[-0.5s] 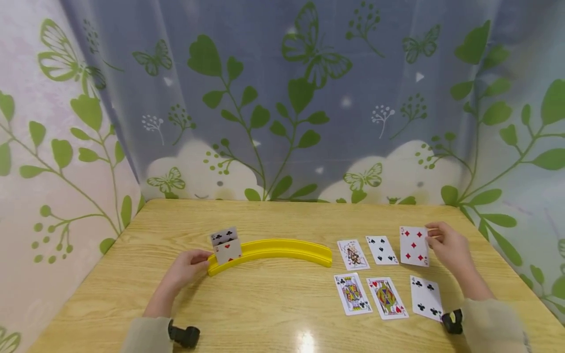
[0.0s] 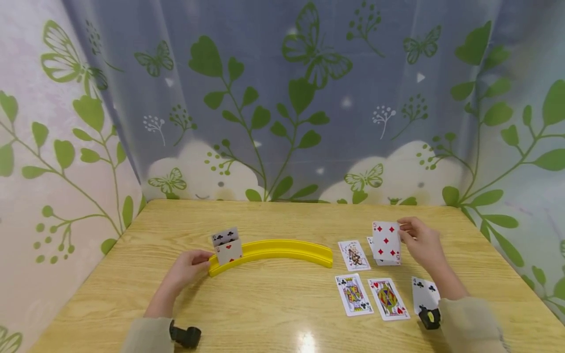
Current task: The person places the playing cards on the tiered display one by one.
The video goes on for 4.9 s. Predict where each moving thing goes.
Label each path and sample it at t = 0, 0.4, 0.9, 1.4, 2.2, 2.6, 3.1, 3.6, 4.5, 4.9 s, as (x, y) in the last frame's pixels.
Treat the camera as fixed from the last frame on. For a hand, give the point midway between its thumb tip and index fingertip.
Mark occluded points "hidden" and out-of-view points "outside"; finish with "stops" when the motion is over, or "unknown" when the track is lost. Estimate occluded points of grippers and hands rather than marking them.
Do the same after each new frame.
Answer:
five of diamonds playing card: (387, 241) (354, 239) (313, 236) (279, 232) (259, 233) stops
right hand: (392, 225) (361, 223) (322, 219) (290, 219) (272, 222) (270, 222) (269, 223) (268, 222) (268, 221) (273, 225)

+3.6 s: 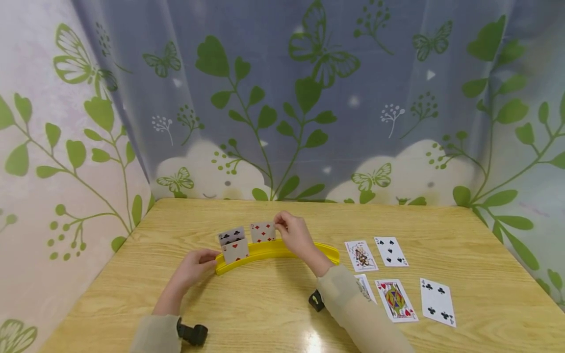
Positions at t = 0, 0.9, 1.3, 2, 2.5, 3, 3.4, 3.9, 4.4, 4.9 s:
right hand: (275, 222) (274, 221) (279, 224) (312, 234) (342, 242) (371, 251) (404, 267) (423, 277) (429, 284) (430, 290)

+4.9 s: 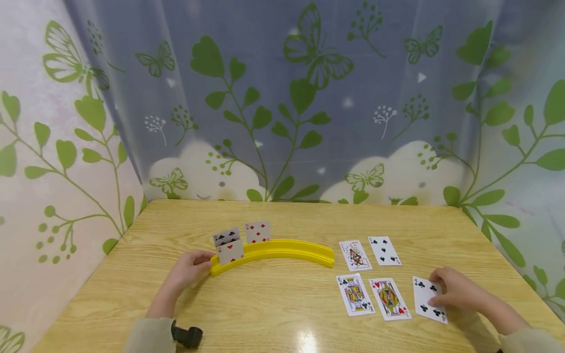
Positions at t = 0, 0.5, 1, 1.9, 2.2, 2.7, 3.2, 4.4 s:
four of clubs playing card: (430, 299) (429, 301) (429, 300) (430, 281) (420, 276) (384, 262) (349, 254) (288, 246)
right hand: (422, 288) (422, 287) (424, 286) (431, 261) (423, 255) (391, 244) (357, 238) (297, 232)

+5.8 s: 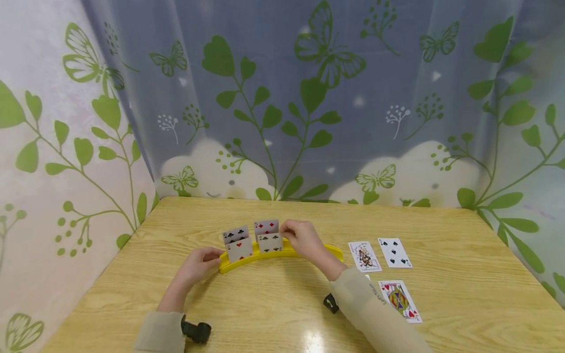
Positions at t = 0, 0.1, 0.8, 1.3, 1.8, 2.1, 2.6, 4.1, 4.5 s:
right hand: (281, 230) (281, 230) (279, 230) (279, 230) (280, 229) (284, 230) (301, 233) (391, 239) (395, 241)

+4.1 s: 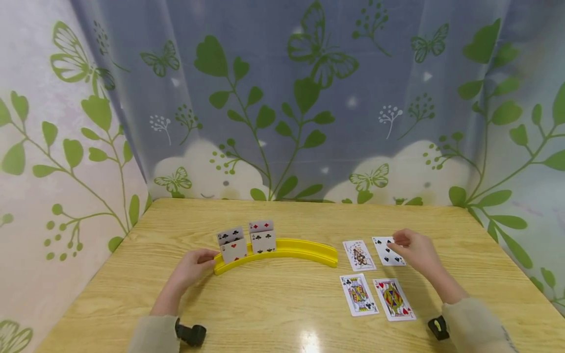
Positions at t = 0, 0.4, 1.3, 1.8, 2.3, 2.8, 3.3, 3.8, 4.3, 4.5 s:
right hand: (385, 238) (389, 239) (391, 245) (387, 248) (384, 251) (383, 251) (382, 252) (382, 252) (389, 248) (395, 244)

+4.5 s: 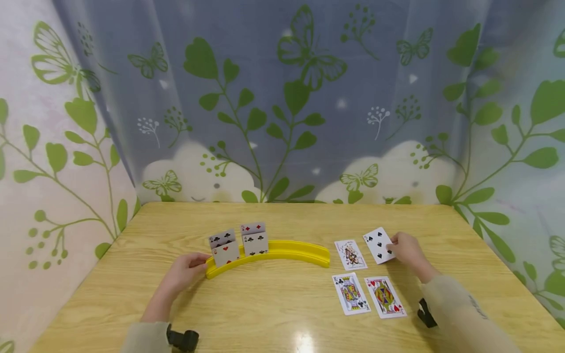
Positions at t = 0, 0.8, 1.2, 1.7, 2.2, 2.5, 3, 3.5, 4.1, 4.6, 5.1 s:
five of spades playing card: (380, 245) (373, 236) (354, 232) (317, 229) (294, 226) (288, 226) (284, 229) stops
right hand: (386, 243) (380, 232) (362, 229) (327, 228) (305, 226) (299, 225) (295, 228) (296, 232) (297, 234) (312, 233) (339, 246)

